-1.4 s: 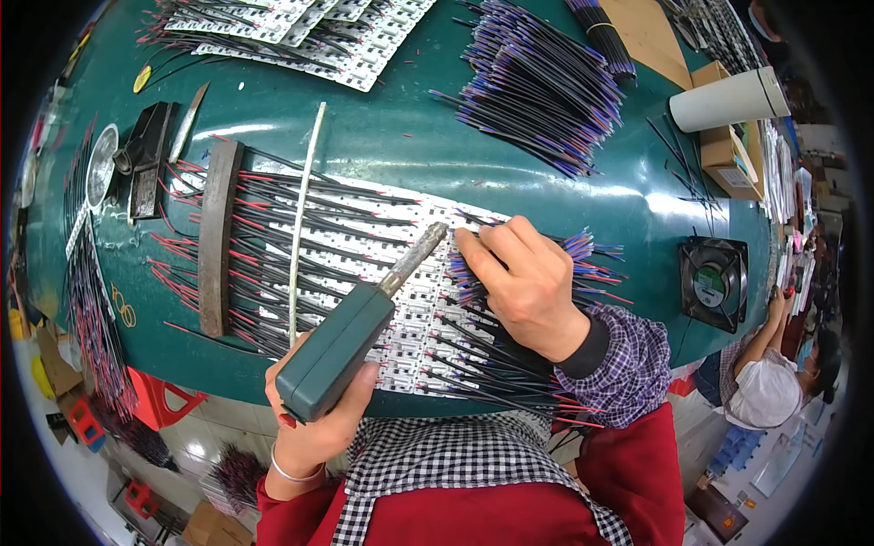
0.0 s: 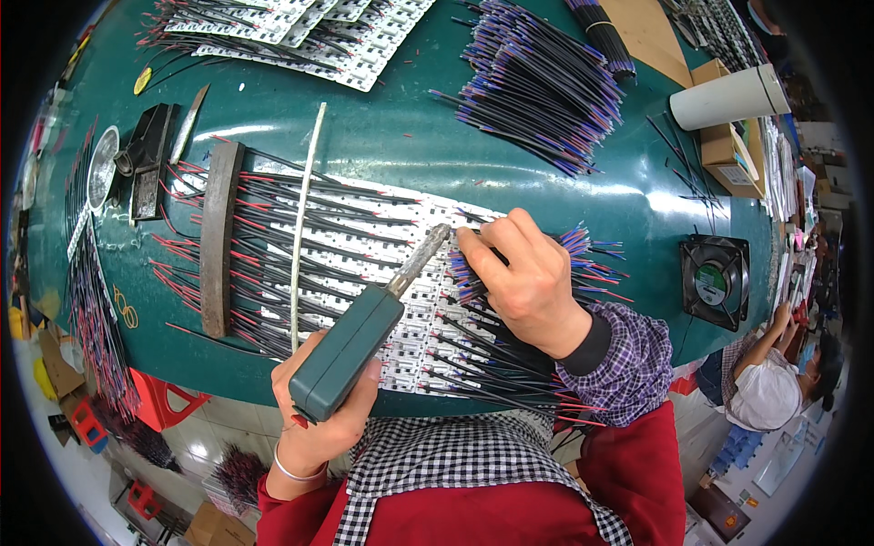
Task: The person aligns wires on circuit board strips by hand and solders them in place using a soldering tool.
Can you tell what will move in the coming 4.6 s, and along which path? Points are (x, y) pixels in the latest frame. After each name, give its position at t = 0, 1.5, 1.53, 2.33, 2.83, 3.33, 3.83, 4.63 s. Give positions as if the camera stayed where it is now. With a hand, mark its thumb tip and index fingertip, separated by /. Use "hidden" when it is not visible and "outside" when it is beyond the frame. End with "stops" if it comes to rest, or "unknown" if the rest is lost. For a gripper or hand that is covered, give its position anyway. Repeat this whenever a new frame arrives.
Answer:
dark green soldering gun: (358, 337) (328, 340) (330, 337) (361, 330) (326, 345) (332, 348) (358, 350) (350, 355)
left hand: (370, 368)/(364, 344) (352, 379)/(340, 364) (355, 377)/(344, 363) (372, 367)/(365, 353) (360, 382)/(344, 363) (360, 385)/(342, 364) (371, 381)/(364, 362) (366, 387)/(358, 367)
right hand: (480, 262)/(472, 234) (473, 272)/(468, 251) (474, 270)/(469, 249) (474, 266)/(470, 241) (490, 273)/(477, 238) (480, 279)/(464, 247) (472, 281)/(468, 260) (473, 281)/(470, 260)

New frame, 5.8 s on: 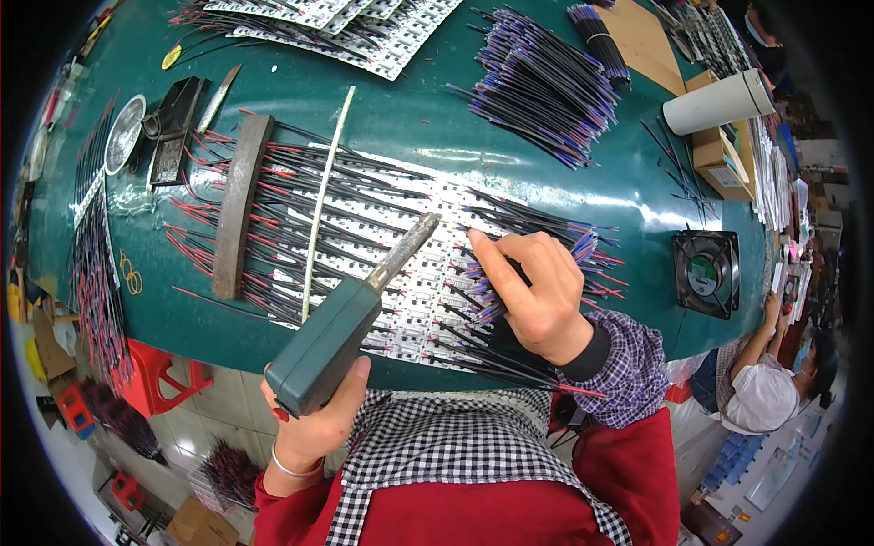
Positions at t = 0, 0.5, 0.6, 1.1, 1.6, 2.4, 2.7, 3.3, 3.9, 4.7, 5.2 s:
dark green soldering gun: (339, 329) (365, 323) (370, 319) (367, 320) (336, 329) (358, 337) (365, 337) (350, 346) (361, 338) (354, 322) (376, 313)
handful of black wires with purple tips: (533, 270) (524, 267) (524, 266) (518, 266) (524, 271) (516, 274) (517, 274) (515, 272) (515, 272) (530, 265) (520, 267)
left hand: (366, 372)/(360, 355) (381, 356)/(371, 339) (380, 353)/(374, 338) (377, 355)/(371, 345) (360, 365)/(345, 339) (370, 367)/(364, 349) (372, 365)/(367, 352) (363, 372)/(354, 351) (363, 372)/(358, 358) (372, 360)/(365, 346) (387, 345)/(381, 336)
right hand: (492, 270)/(481, 234) (478, 263)/(473, 232) (478, 263)/(473, 233) (473, 265)/(472, 239) (483, 267)/(475, 229) (480, 273)/(466, 248) (474, 275)/(468, 252) (475, 274)/(469, 251) (471, 276)/(466, 252) (495, 261)/(481, 228) (478, 257)/(473, 229)

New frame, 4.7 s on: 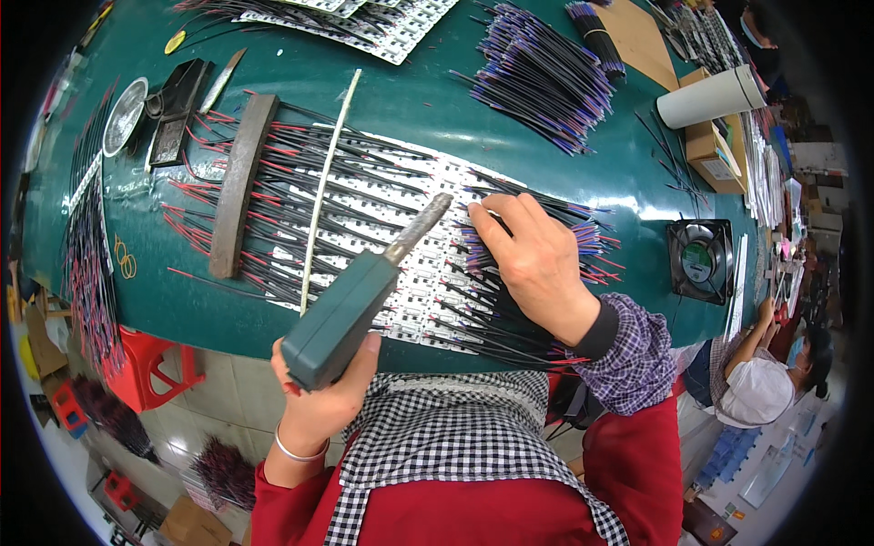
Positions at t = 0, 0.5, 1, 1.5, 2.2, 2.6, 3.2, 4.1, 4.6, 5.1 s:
dark green soldering gun: (354, 303) (377, 292) (375, 291) (335, 301) (373, 290) (327, 295) (298, 317) (352, 339) (358, 343) (352, 349)
handful of black wires with purple tips: (530, 246) (520, 249) (516, 248) (517, 247) (511, 255) (512, 252) (519, 270) (514, 268) (513, 271) (513, 276)
left hand: (372, 342)/(364, 327) (387, 326)/(382, 315) (382, 327)/(376, 316) (354, 341)/(341, 300) (383, 322)/(376, 307) (355, 338)/(341, 311) (335, 358)/(311, 311) (371, 368)/(363, 347) (369, 370)/(363, 351) (368, 377)/(361, 358)
right hand: (495, 242)/(482, 209) (479, 239)/(473, 211) (478, 240)/(474, 212) (478, 239)/(474, 210) (476, 245)/(470, 212) (479, 243)/(472, 212) (489, 260)/(467, 214) (469, 268)/(464, 246) stops

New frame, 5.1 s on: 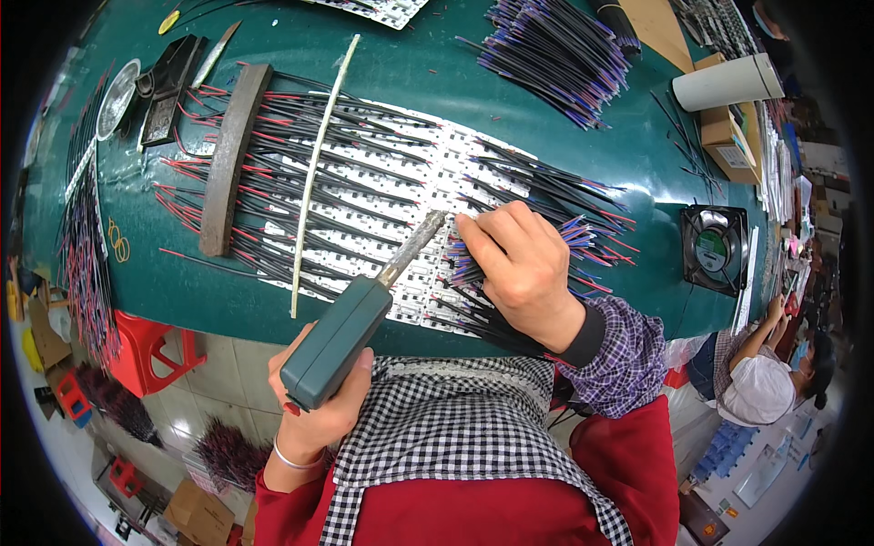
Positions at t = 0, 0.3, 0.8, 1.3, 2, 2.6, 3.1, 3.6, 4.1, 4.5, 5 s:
dark green soldering gun: (348, 326) (355, 324) (68, 446) (177, 411) (342, 345) (347, 337) (341, 347) (351, 348) (320, 358) (315, 355) (342, 353)
handful of black wires with purple tips: (522, 251) (520, 253) (516, 251) (602, 282) (517, 273) (514, 271) (514, 274) (512, 278) (514, 276) (512, 284) (507, 281)
left hand: (364, 356)/(357, 336) (363, 356)/(359, 341) (150, 405)/(126, 366) unknown
right hand: (474, 248)/(469, 223) (478, 253)/(465, 221) (476, 256)/(467, 224) (597, 264)/(564, 180) (474, 269)/(463, 240) (469, 265)/(462, 237) (472, 269)/(463, 242) (465, 274)/(461, 251) (469, 276)/(465, 249) (472, 277)/(457, 234) (463, 278)/(456, 254)

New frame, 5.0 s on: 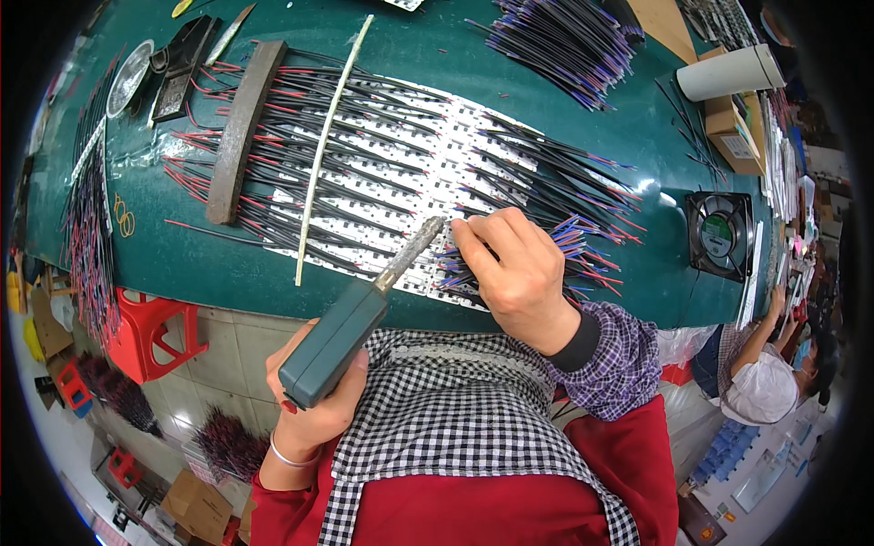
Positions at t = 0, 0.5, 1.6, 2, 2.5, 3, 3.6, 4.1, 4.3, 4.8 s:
dark green soldering gun: (345, 328) (351, 329) (361, 344) (346, 344) (324, 341) (358, 331) (343, 333) (308, 344) (309, 344) (330, 348)
handful of black wires with purple tips: (515, 255) (511, 256) (510, 266) (511, 258) (521, 267) (516, 264) (517, 261) (516, 270) (517, 276) (510, 273)
left hand: (358, 357)/(353, 334) (359, 355)/(355, 340) (357, 373)/(354, 353) (355, 370)/(349, 351) (348, 368)/(338, 344) (364, 358)/(357, 341) (349, 362)/(343, 348) (340, 380)/(321, 338) (333, 376)/(320, 340) (349, 373)/(343, 360)
right hand: (470, 252)/(463, 227) (469, 257)/(464, 232) (466, 263)/(463, 241) (467, 257)/(464, 235) (486, 259)/(471, 222) (475, 254)/(461, 230) (470, 260)/(465, 238) (484, 263)/(462, 226) (490, 270)/(458, 227) (484, 271)/(456, 241)

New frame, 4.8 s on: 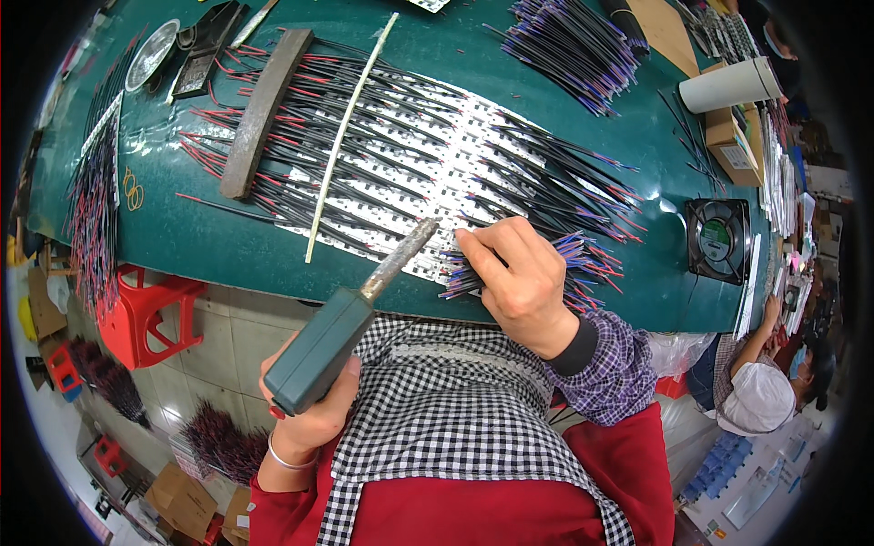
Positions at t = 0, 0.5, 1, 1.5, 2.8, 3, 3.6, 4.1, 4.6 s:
dark green soldering gun: (333, 334) (358, 331) (331, 334) (350, 335) (305, 343) (324, 344) (349, 343) (331, 349) (349, 349)
left hand: (350, 362)/(346, 347) (361, 359)/(356, 344) (348, 359)/(342, 343) (353, 361)/(349, 343) (329, 376)/(313, 337) (339, 372)/(332, 342) (354, 369)/(351, 355) stops
right hand: (490, 265)/(465, 232) (473, 264)/(469, 239) (473, 267)/(468, 242) (473, 268)/(467, 241) (492, 284)/(458, 237) (490, 280)/(460, 239) (475, 279)/(461, 250) (470, 279)/(462, 253) (481, 269)/(465, 252)

